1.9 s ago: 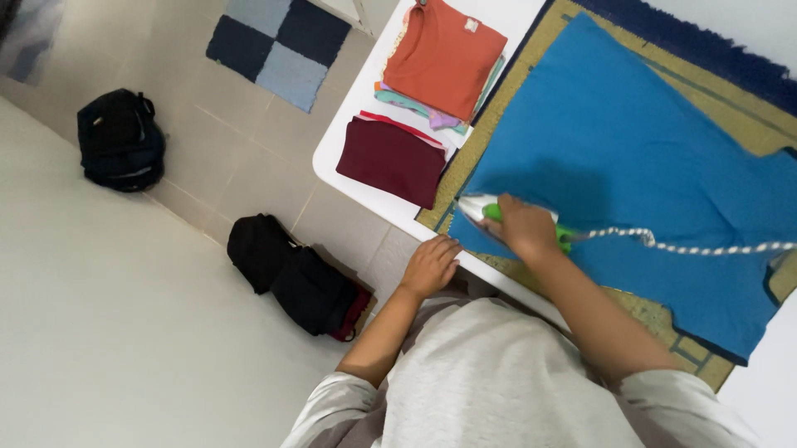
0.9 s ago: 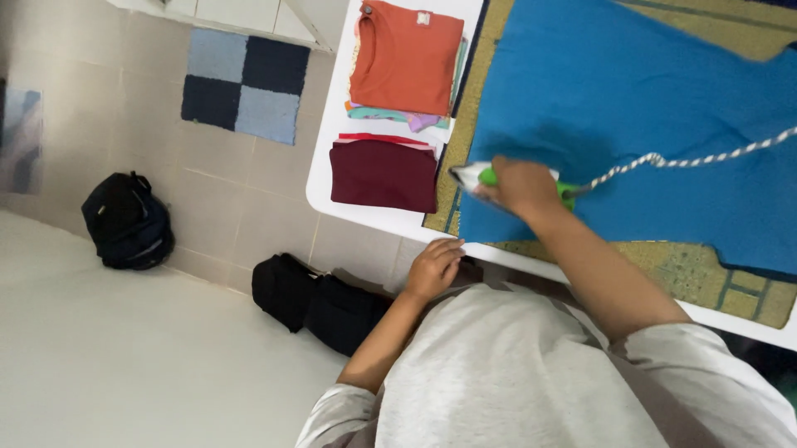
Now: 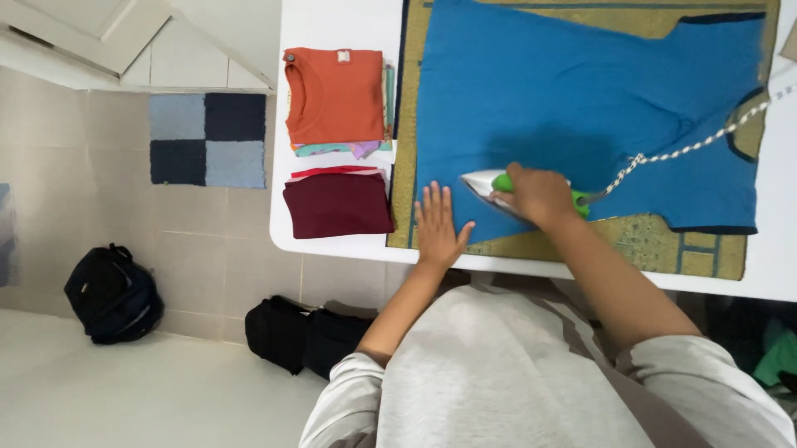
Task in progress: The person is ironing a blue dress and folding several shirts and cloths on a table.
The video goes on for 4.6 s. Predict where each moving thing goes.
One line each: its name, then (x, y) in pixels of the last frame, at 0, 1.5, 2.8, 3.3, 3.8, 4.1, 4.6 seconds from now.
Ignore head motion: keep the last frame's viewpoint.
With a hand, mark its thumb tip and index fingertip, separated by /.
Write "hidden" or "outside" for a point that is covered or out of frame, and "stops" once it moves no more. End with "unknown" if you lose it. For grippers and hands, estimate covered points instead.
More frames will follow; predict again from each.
green and white clothes iron: (522, 197) (561, 196) (702, 188) (711, 205) (732, 239) (728, 239) (723, 241)
left hand: (473, 224)/(451, 190) (463, 230)/(430, 185) (639, 223)/(652, 213) (639, 212)/(645, 206) (638, 209)/(642, 208) (640, 208)/(643, 207) (631, 216)/(661, 203)
right hand: (489, 198)/(513, 181) (534, 214)/(544, 187) (674, 183)/(709, 176) (687, 198)/(718, 191) (701, 233)/(723, 221) (698, 235)/(720, 223) (704, 231)/(733, 232)

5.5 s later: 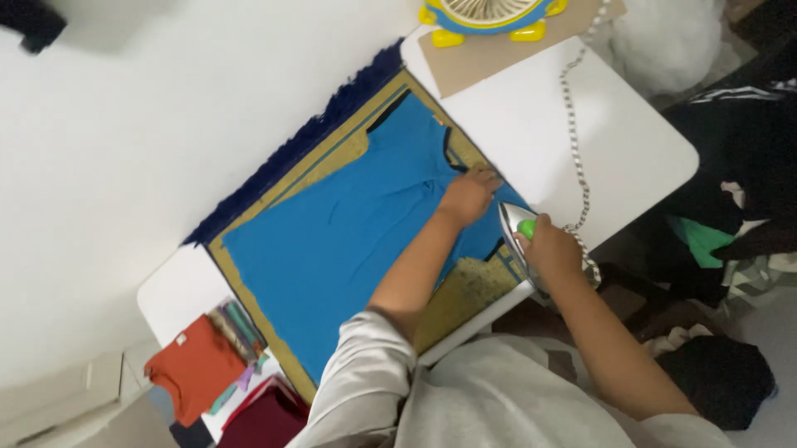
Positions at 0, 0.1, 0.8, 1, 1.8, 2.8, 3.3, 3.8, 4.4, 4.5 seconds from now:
green and white clothes iron: (528, 244) (529, 239) (529, 239) (529, 238) (527, 230) (472, 211) (470, 199) (507, 212) (499, 218) (482, 215)
left hand: (488, 199)/(498, 186) (495, 189)/(503, 179) (505, 185)/(507, 178) (505, 185)/(505, 182) (504, 179)/(500, 178) (466, 292)/(455, 254) stops
right hand: (514, 234)/(542, 228) (514, 232)/(543, 228) (512, 232)/(539, 229) (512, 233)/(538, 230) (515, 222)/(542, 223) (455, 207)/(476, 192) (458, 195)/(480, 179) (492, 206)/(520, 196) (482, 218)/(504, 198) (467, 216)/(485, 194)

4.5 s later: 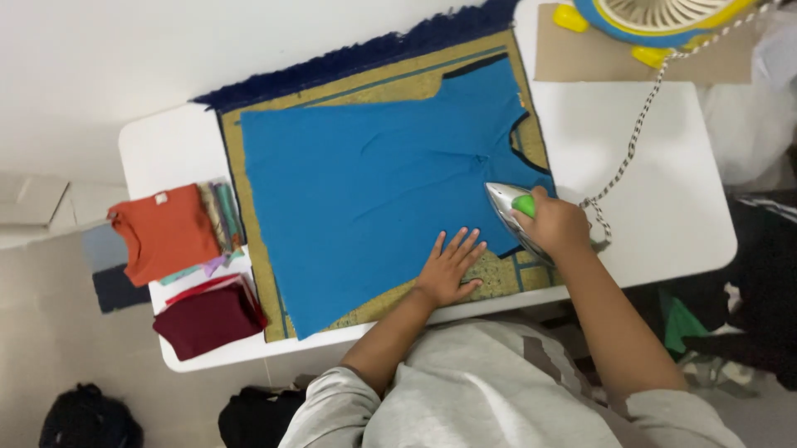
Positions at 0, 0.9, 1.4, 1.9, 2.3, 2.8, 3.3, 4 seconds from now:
green and white clothes iron: (528, 217) (433, 223) (395, 232) (358, 240) (324, 233) (302, 249) (280, 257) (273, 245)
left hand: (480, 282)/(483, 243) (349, 309)/(321, 282) (285, 272)/(270, 260) (261, 208)/(252, 205) (261, 203)/(242, 196) (238, 222)/(221, 212) (323, 306)/(287, 284) (323, 309)/(286, 285)
right hand: (515, 212)/(539, 198) (415, 232)/(429, 211) (378, 242)/(386, 220) (344, 255)/(347, 229) (309, 244)/(312, 222) (288, 266)/(290, 241) (270, 274)/(270, 251) (257, 252)/(267, 231)

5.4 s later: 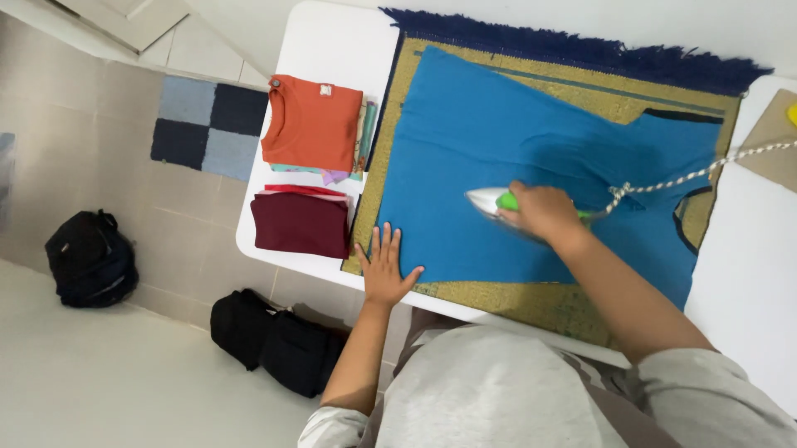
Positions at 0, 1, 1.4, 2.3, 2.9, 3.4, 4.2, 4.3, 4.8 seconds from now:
green and white clothes iron: (522, 209) (551, 233) (561, 231) (567, 228) (563, 215) (542, 216) (607, 243) (605, 244) (592, 232)
left hand: (422, 267)/(395, 230) (430, 258)/(409, 223) (502, 190)/(504, 170) (534, 163)/(535, 160) (531, 167)/(533, 161) (521, 165)/(521, 163) (522, 196)/(534, 181) (522, 214)/(537, 192) (503, 231)/(510, 191)
right hand: (501, 213)/(518, 196) (526, 233)/(548, 220) (532, 235)/(551, 218) (538, 225)/(559, 212) (537, 214)/(558, 204) (516, 217)/(537, 202) (588, 234)/(613, 228) (586, 238)/(611, 232) (573, 222)/(599, 214)

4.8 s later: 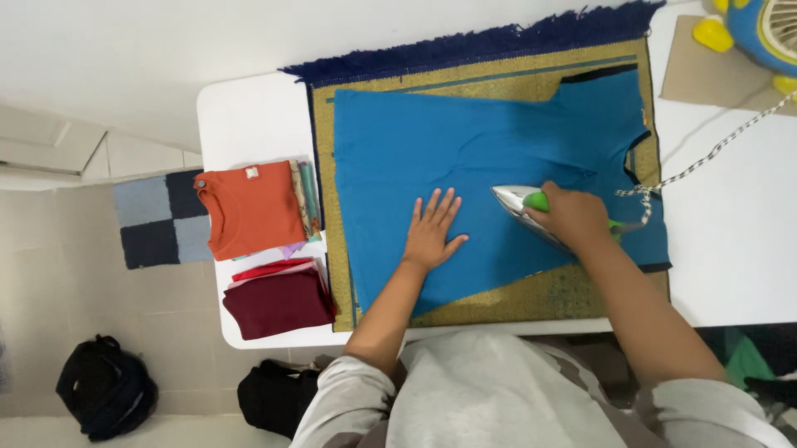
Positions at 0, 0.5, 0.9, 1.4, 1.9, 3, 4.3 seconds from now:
green and white clothes iron: (547, 213) (485, 216) (392, 211) (386, 231) (386, 301) (535, 212) (697, 271)
left hand: (466, 237)/(458, 198) (396, 267)/(368, 235) (391, 303)/(360, 274) (373, 335)/(356, 312) (352, 341)/(338, 332) (434, 272)/(405, 246) (621, 132)/(625, 124)
right hand: (525, 210)/(548, 193) (461, 229)/(476, 206) (370, 223)/(384, 203) (365, 250)/(378, 224) (366, 331)/(370, 300) (513, 219)/(527, 195) (694, 258)/(719, 269)

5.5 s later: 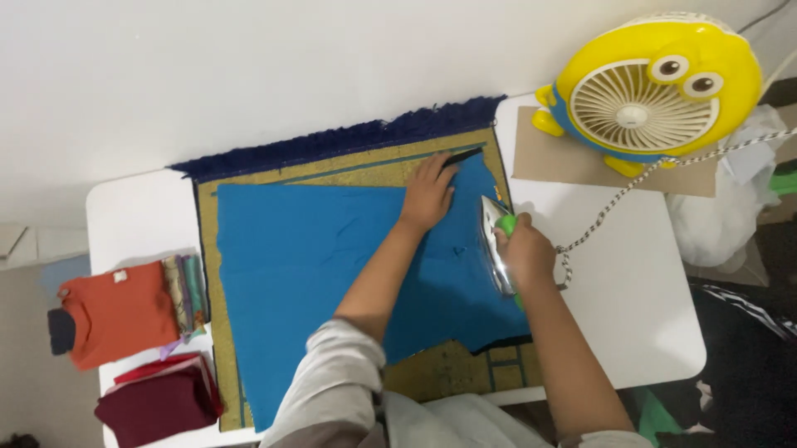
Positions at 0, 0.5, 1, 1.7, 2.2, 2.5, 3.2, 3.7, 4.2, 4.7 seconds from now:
green and white clothes iron: (502, 244) (501, 248) (438, 219) (411, 217) (408, 220) (407, 219) (417, 224) (413, 230) (413, 230) (385, 233)
left hand: (450, 191)/(456, 169) (351, 299)/(330, 271) (350, 303)/(329, 275) (349, 303)/(328, 274) (406, 278)/(408, 265) (417, 265)/(420, 259) (410, 274)/(417, 262) (379, 281)/(378, 273) (367, 270)/(366, 264) (357, 283)/(350, 272)
right hand: (495, 227)/(520, 227) (487, 233)/(513, 224) (419, 217)/(437, 196) (391, 226)/(400, 200) (388, 231)/(398, 208) (387, 231)/(399, 209) (399, 240)/(405, 216) (395, 245)/(403, 222) (396, 242)/(405, 221) (365, 243)/(374, 220)

